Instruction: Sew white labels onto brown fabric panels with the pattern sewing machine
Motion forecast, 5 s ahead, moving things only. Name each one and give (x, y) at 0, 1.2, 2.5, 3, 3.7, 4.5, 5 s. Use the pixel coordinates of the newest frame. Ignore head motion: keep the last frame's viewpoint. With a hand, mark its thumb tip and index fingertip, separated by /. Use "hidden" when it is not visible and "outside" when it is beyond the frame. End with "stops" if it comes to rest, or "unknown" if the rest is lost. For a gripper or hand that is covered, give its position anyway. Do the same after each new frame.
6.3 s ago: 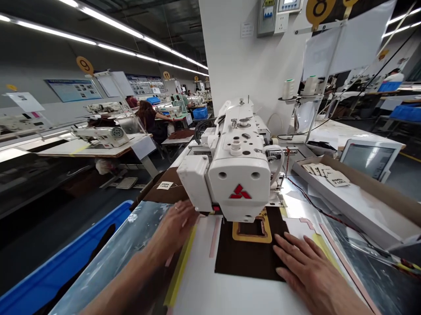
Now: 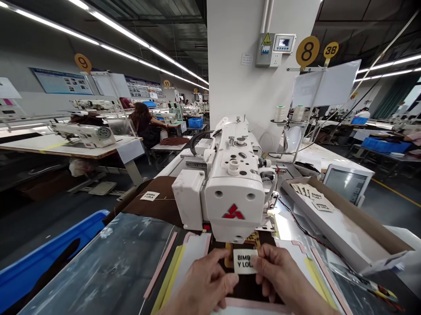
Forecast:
brown fabric panel: (243, 264) (243, 264) (253, 263) (252, 266) stops
white printed label: (245, 262) (240, 252) stops
left hand: (235, 275)/(234, 263) (232, 281)/(239, 262) (237, 286)/(243, 255) (254, 303)/(254, 263) (261, 292)/(256, 268) (253, 295)/(249, 257) (246, 297)/(241, 256)
right hand: (248, 255)/(258, 269) (249, 253)/(241, 249) (262, 250)/(256, 254) (255, 270)/(250, 262) (263, 260)/(256, 257) (253, 272)/(247, 259) (256, 272)/(249, 258)

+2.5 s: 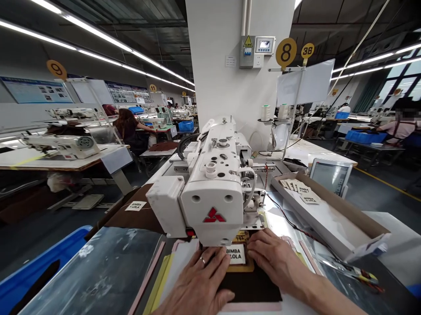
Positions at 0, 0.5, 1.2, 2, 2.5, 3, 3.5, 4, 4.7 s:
brown fabric panel: (241, 267) (239, 270) (239, 269) (238, 268) (237, 270) (233, 271) (226, 270) stops
white printed label: (234, 255) (232, 253) (236, 253) (236, 251) (233, 255) (231, 254) (225, 256) stops
left hand: (228, 292)/(233, 259) (245, 308)/(244, 266) (252, 295)/(247, 271) (246, 299)/(241, 260) (237, 302)/(231, 260) (233, 304)/(231, 259) (211, 283)/(226, 258) (218, 291)/(233, 269) (212, 297)/(230, 267)
right hand: (252, 251)/(246, 256) (246, 273)/(240, 265) (253, 262)/(246, 259) (244, 275)/(238, 263) (246, 275)/(240, 261) (240, 282)/(234, 261) (230, 305)/(223, 262) (229, 308)/(222, 261) (227, 300)/(220, 262)

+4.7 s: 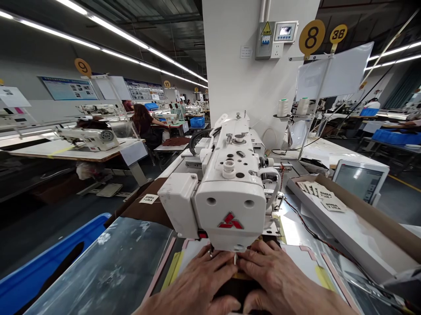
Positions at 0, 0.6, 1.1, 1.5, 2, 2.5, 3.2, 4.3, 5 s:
left hand: (223, 301)/(242, 273) (224, 303)/(242, 265) (219, 298)/(239, 271) (231, 306)/(241, 261) (224, 298)/(237, 261) (216, 290)/(233, 257) (216, 294)/(231, 261) (219, 294)/(229, 256) (221, 283)/(230, 254)
right hand: (239, 309)/(231, 265) (239, 309)/(233, 266) (243, 307)/(235, 267) (241, 308)/(233, 267) (244, 303)/(237, 266) (244, 303)/(236, 266) (243, 302)/(236, 265) (243, 304)/(234, 266) (243, 290)/(233, 261)

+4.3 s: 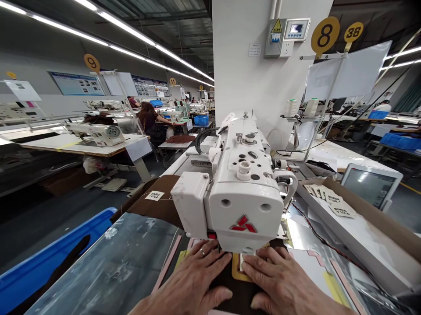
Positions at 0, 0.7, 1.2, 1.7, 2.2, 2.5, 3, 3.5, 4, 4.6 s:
brown fabric panel: (241, 280) (240, 275) (240, 263) (239, 265) (222, 277) (229, 279) (236, 278) stops
white printed label: (243, 262) (242, 259) (238, 260) (234, 260) (230, 261) (230, 259) (238, 259) (238, 259) (236, 259) (233, 261)
left hand: (225, 293)/(235, 257) (227, 283)/(236, 254) (225, 269)/(228, 262) (223, 271)/(234, 254) (198, 294)/(211, 263) (218, 284)/(223, 273) (228, 286)/(242, 270) (229, 288)/(246, 263) (225, 287)/(241, 270) (226, 288)/(242, 266)
right hand: (249, 305)/(240, 266) (249, 291)/(239, 262) (249, 277)/(243, 260) (250, 277)/(240, 257) outside/(236, 274) outside/(235, 274) outside/(238, 277) outside/(239, 277) outside/(238, 277) outside/(260, 284)

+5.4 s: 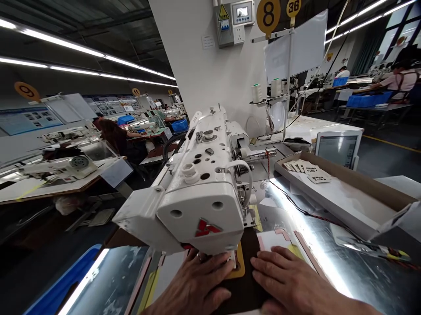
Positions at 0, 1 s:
brown fabric panel: (236, 276) (228, 261)
left hand: (220, 288)/(235, 264) (216, 281)/(226, 250)

